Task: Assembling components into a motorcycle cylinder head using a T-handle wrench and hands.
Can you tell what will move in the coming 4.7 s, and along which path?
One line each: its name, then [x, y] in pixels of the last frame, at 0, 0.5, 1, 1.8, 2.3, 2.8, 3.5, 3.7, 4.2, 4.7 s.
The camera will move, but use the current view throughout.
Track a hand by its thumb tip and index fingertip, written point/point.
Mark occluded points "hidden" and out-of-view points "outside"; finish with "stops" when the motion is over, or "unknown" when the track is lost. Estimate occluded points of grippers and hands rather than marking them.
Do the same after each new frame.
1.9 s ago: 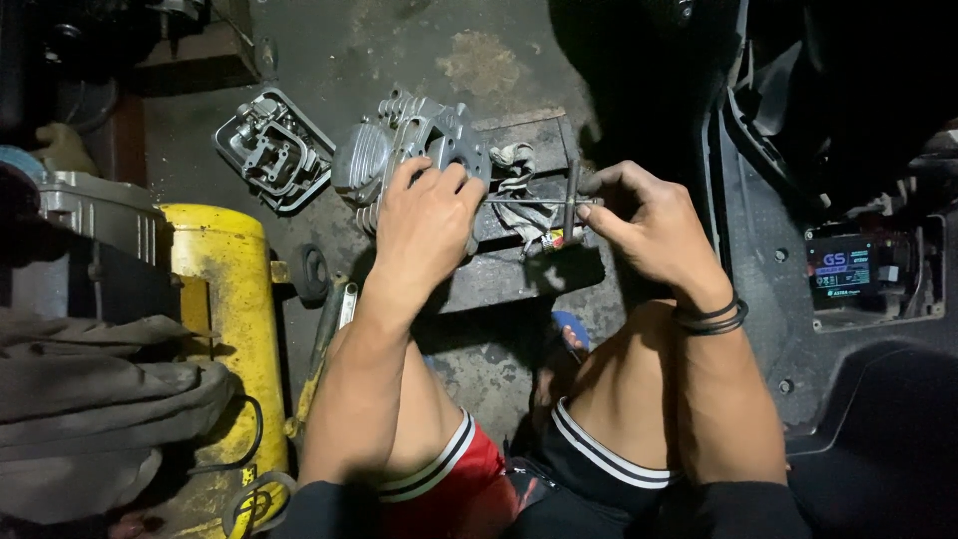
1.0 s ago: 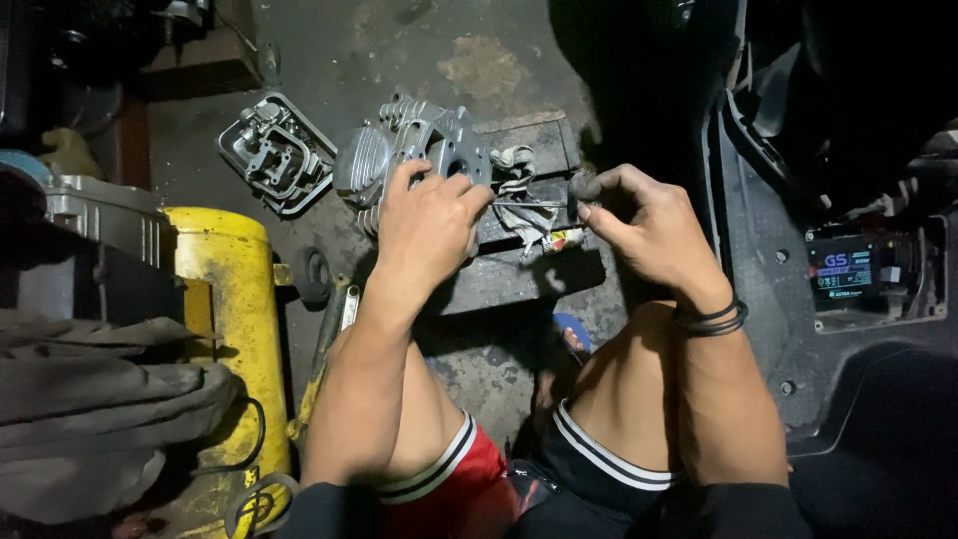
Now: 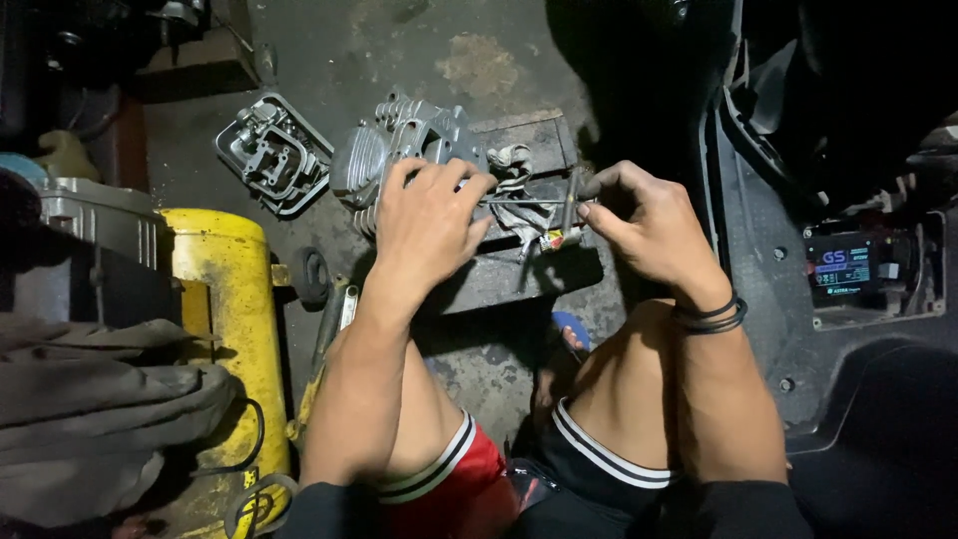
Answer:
left hand: [487, 219]/[486, 187] [478, 204]/[475, 209] [478, 204]/[474, 205] [473, 199]/[484, 192] [476, 194]/[482, 201] [496, 208]/[493, 186] [498, 212]/[497, 176] [481, 202]/[488, 198] [492, 213]/[490, 181] [481, 200]/[481, 199]

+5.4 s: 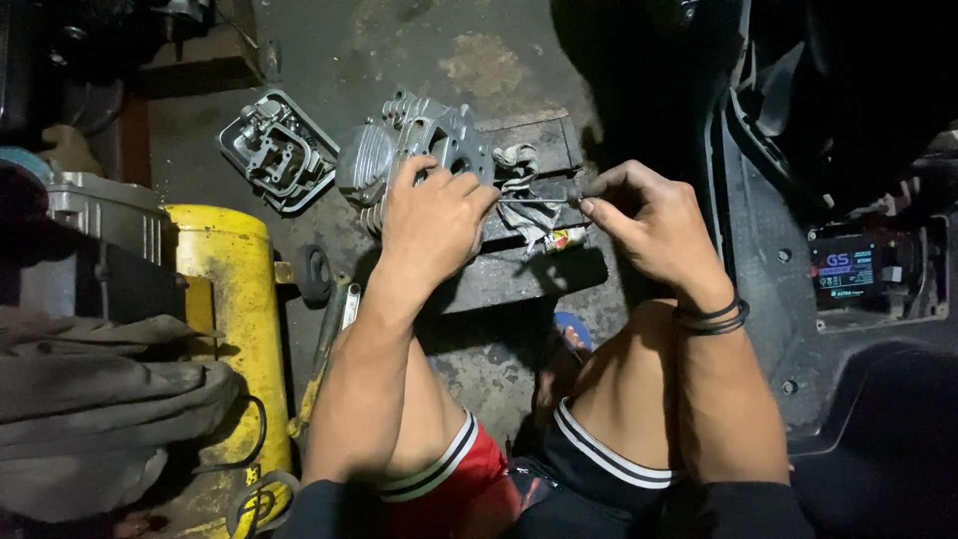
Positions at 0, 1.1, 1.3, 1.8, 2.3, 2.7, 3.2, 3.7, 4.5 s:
left hand: [486, 197]/[482, 204] [488, 203]/[483, 192] [497, 211]/[492, 185] [485, 194]/[478, 200] [492, 200]/[483, 202] [483, 197]/[483, 192] [487, 200]/[489, 197] [490, 211]/[482, 187] [484, 203]/[486, 202]

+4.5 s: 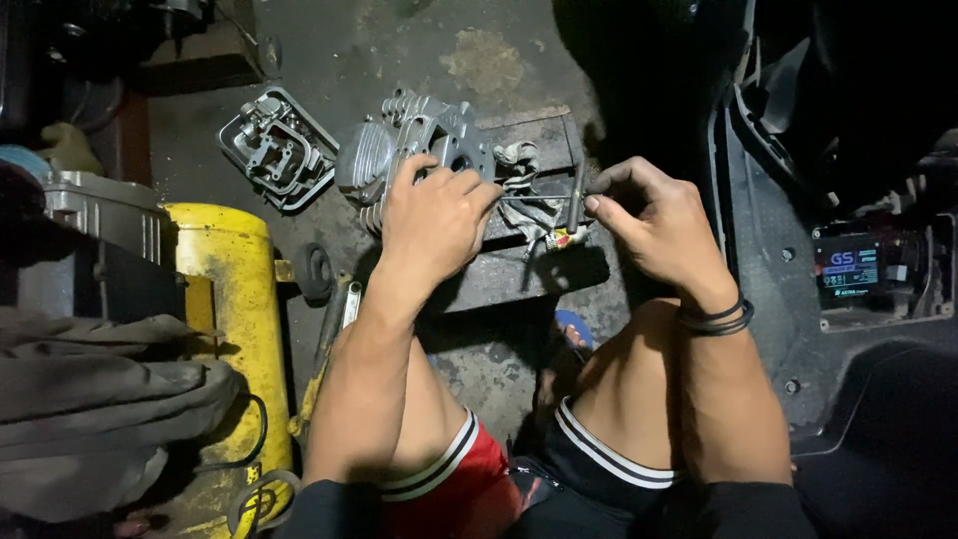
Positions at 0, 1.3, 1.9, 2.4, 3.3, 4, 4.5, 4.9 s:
metal T-handle wrench: [569, 198] [531, 237] [518, 212] [520, 203] [537, 204] stops
left hand: [485, 199]/[488, 198] [513, 259]/[518, 208] [483, 204]/[493, 200] [483, 193]/[485, 210] [471, 204]/[486, 202] [475, 207]/[484, 209] [469, 209]/[483, 196] [472, 205]/[482, 206]
right hand: [595, 206]/[599, 190] [554, 267]/[566, 251] [545, 230]/[549, 212] [539, 222]/[544, 198] [563, 223]/[568, 198] stops

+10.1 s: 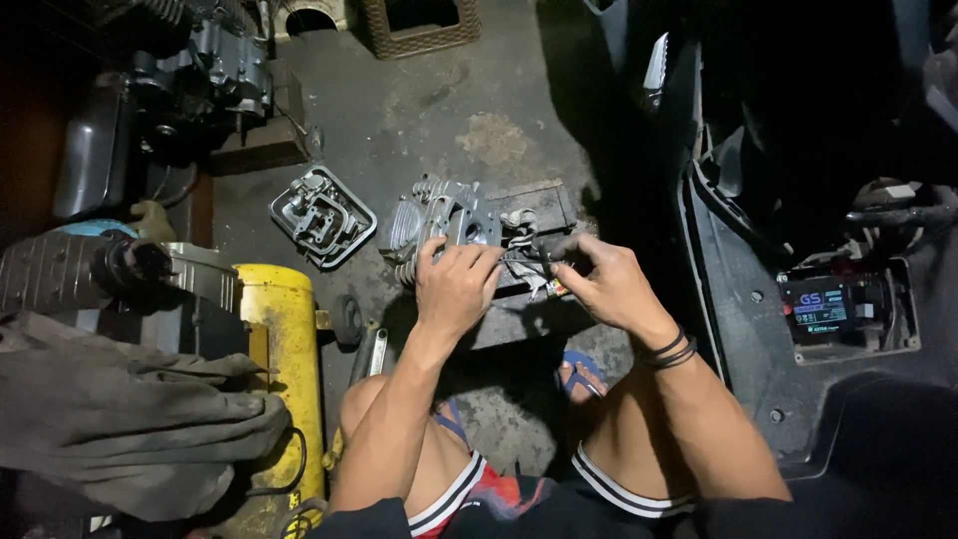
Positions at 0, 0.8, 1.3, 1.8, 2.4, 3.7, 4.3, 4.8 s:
metal T-handle wrench: [539, 260] [524, 262] [524, 261] [521, 261] [523, 261] [518, 256] stops
right hand: [557, 274]/[559, 261] [540, 275]/[540, 255] [537, 273]/[539, 253] [543, 275]/[539, 256] [542, 275]/[541, 258] [536, 278]/[552, 274] [538, 273]/[536, 253] [541, 284]/[538, 268]

